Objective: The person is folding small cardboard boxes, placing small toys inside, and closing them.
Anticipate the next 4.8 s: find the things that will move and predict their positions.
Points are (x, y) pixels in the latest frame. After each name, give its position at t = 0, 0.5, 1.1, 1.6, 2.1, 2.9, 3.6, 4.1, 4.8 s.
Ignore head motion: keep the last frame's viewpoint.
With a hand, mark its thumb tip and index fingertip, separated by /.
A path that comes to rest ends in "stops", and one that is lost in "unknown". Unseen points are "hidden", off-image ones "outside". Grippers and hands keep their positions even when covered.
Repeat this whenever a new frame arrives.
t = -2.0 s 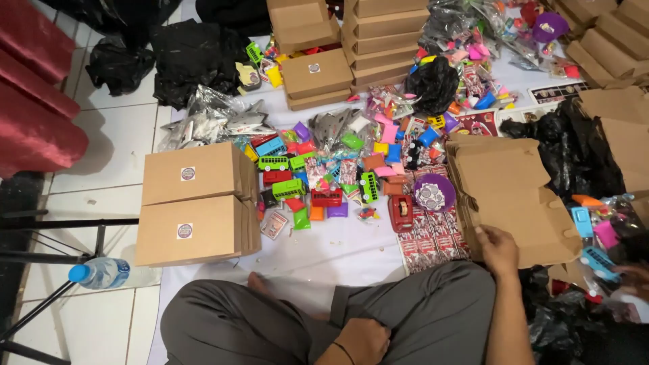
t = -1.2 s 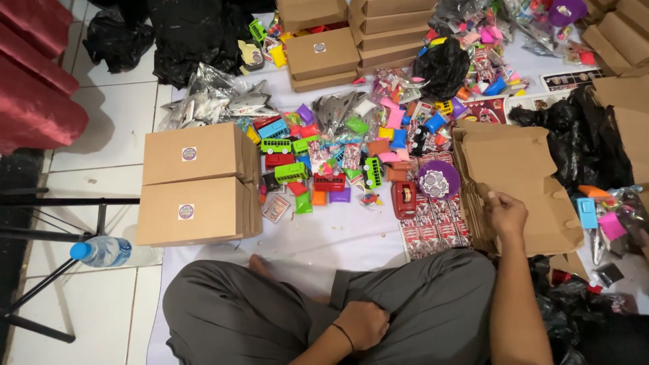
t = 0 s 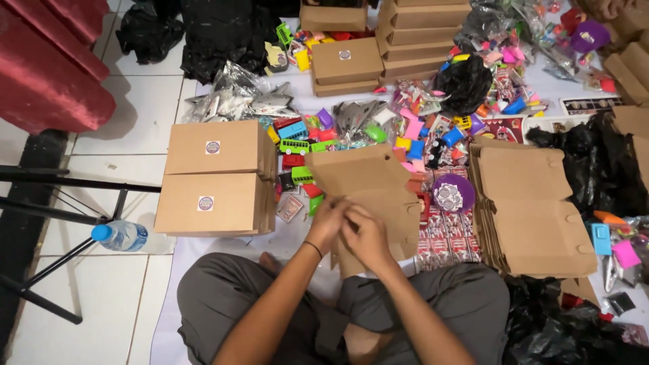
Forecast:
brown cardboard folding box: (369, 201) (367, 191) (371, 184) (370, 172) (364, 163) stops
left hand: (349, 199)/(349, 200) (331, 189)/(323, 181) (327, 189)/(327, 181) (333, 196)/(328, 191) (335, 195)/(325, 190) (317, 186)/(318, 189) (321, 188)/(319, 191) stops
right hand: (340, 220)/(338, 213) (405, 195)/(407, 197) (407, 199)/(409, 193) (409, 191)/(410, 191) (412, 192)/(411, 194) (420, 188)/(413, 200) (413, 189)/(409, 200) stops

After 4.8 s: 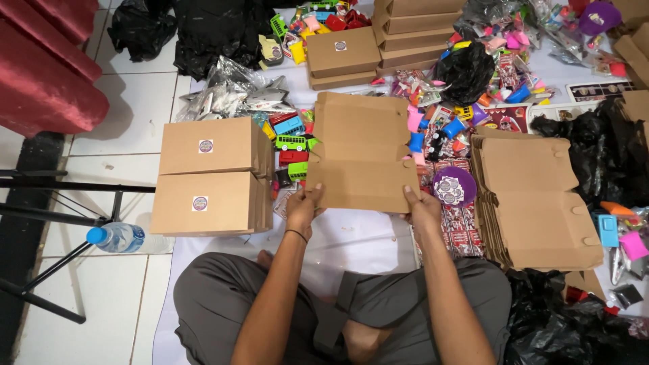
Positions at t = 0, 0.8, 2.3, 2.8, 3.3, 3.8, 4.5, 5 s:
brown cardboard folding box: (362, 153) (358, 155) (359, 152) (350, 151) (356, 146) (361, 146) (361, 148) (339, 157)
left hand: (319, 186)/(317, 189) (312, 188)/(308, 188) (370, 223)/(372, 206) (384, 215)/(382, 212) (373, 209)/(370, 205) (379, 209)/(377, 206) (375, 206)/(375, 204) (374, 207)/(375, 203)
right hand: (410, 187)/(407, 194) (404, 193)/(404, 198) (403, 194)/(399, 198) (394, 195)/(391, 199) (395, 197)/(393, 198) (387, 202)/(387, 204) (383, 204)/(388, 203) (382, 207)/(384, 204)

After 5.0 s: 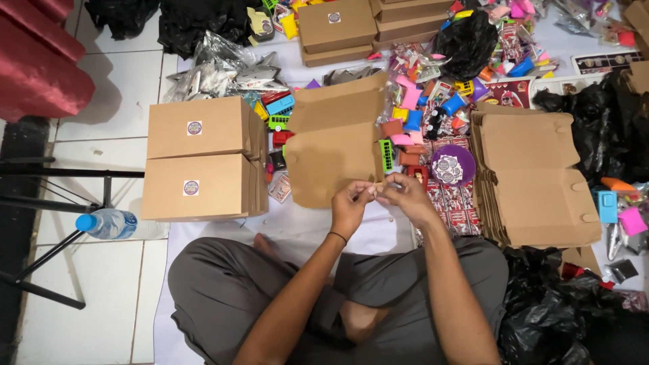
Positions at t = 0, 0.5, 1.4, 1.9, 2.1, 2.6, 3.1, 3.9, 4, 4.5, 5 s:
brown cardboard folding box: (335, 139) (332, 141) (329, 144) (327, 144) (325, 145) (329, 143) (328, 148) (328, 150) (328, 151) (351, 141) (363, 129)
left hand: (372, 191)/(373, 186) (370, 189)/(369, 185) (370, 191)/(370, 188) (368, 190)/(369, 187) (368, 188)/(368, 185) (368, 188)/(372, 184) (367, 194)/(371, 189) (356, 205)/(361, 197) (357, 203)/(363, 197) (304, 184)/(299, 163) (311, 179)/(313, 178)
right hand: (380, 191)/(382, 187) (380, 188)/(383, 187) (380, 189)/(382, 189) (374, 190)/(377, 191) (373, 190)/(376, 190) (374, 191)/(375, 191) (375, 199)/(376, 194) (362, 204)/(367, 200) (363, 207)/(367, 208) (391, 199)/(387, 198) (401, 181)/(402, 183)

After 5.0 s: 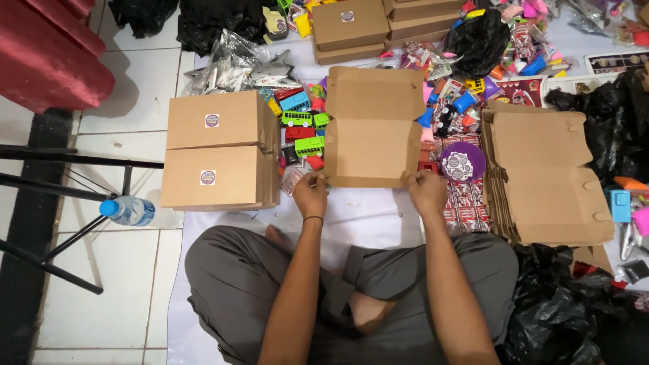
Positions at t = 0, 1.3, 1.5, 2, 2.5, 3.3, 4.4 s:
left hand: (321, 176)/(322, 175) (329, 178)/(328, 177) (329, 178)/(329, 177) (347, 179)/(343, 177) (347, 182)/(345, 179) stops
right hand: (411, 178)/(412, 180) (342, 191)/(342, 190) (350, 186)/(348, 183) (356, 179)/(354, 178) (357, 177)/(355, 179) (359, 178)/(355, 182) (352, 182)/(353, 176)

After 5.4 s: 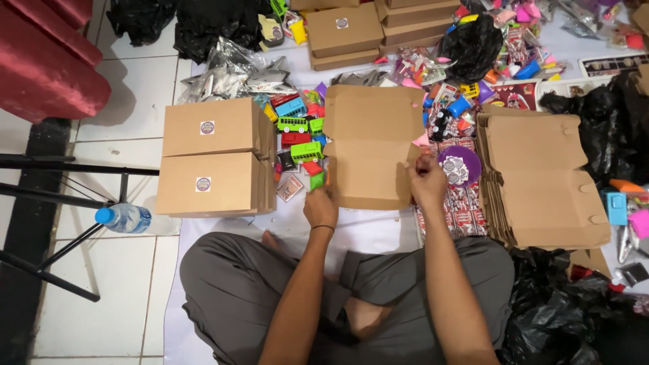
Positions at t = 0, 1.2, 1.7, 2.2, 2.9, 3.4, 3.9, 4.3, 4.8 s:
brown cardboard folding box: (372, 145) (372, 150) (366, 151) (371, 148) (376, 149) (370, 154) (365, 159) stops
left hand: (329, 192)/(331, 193) outside unknown
right hand: (406, 167)/(417, 162) (407, 172)/(412, 169) (403, 174)/(408, 172) (410, 175)/(411, 174) (415, 181)/(413, 176) (410, 170)/(410, 173) (405, 173)/(405, 172) (405, 173)/(404, 174) (406, 177)/(404, 178)

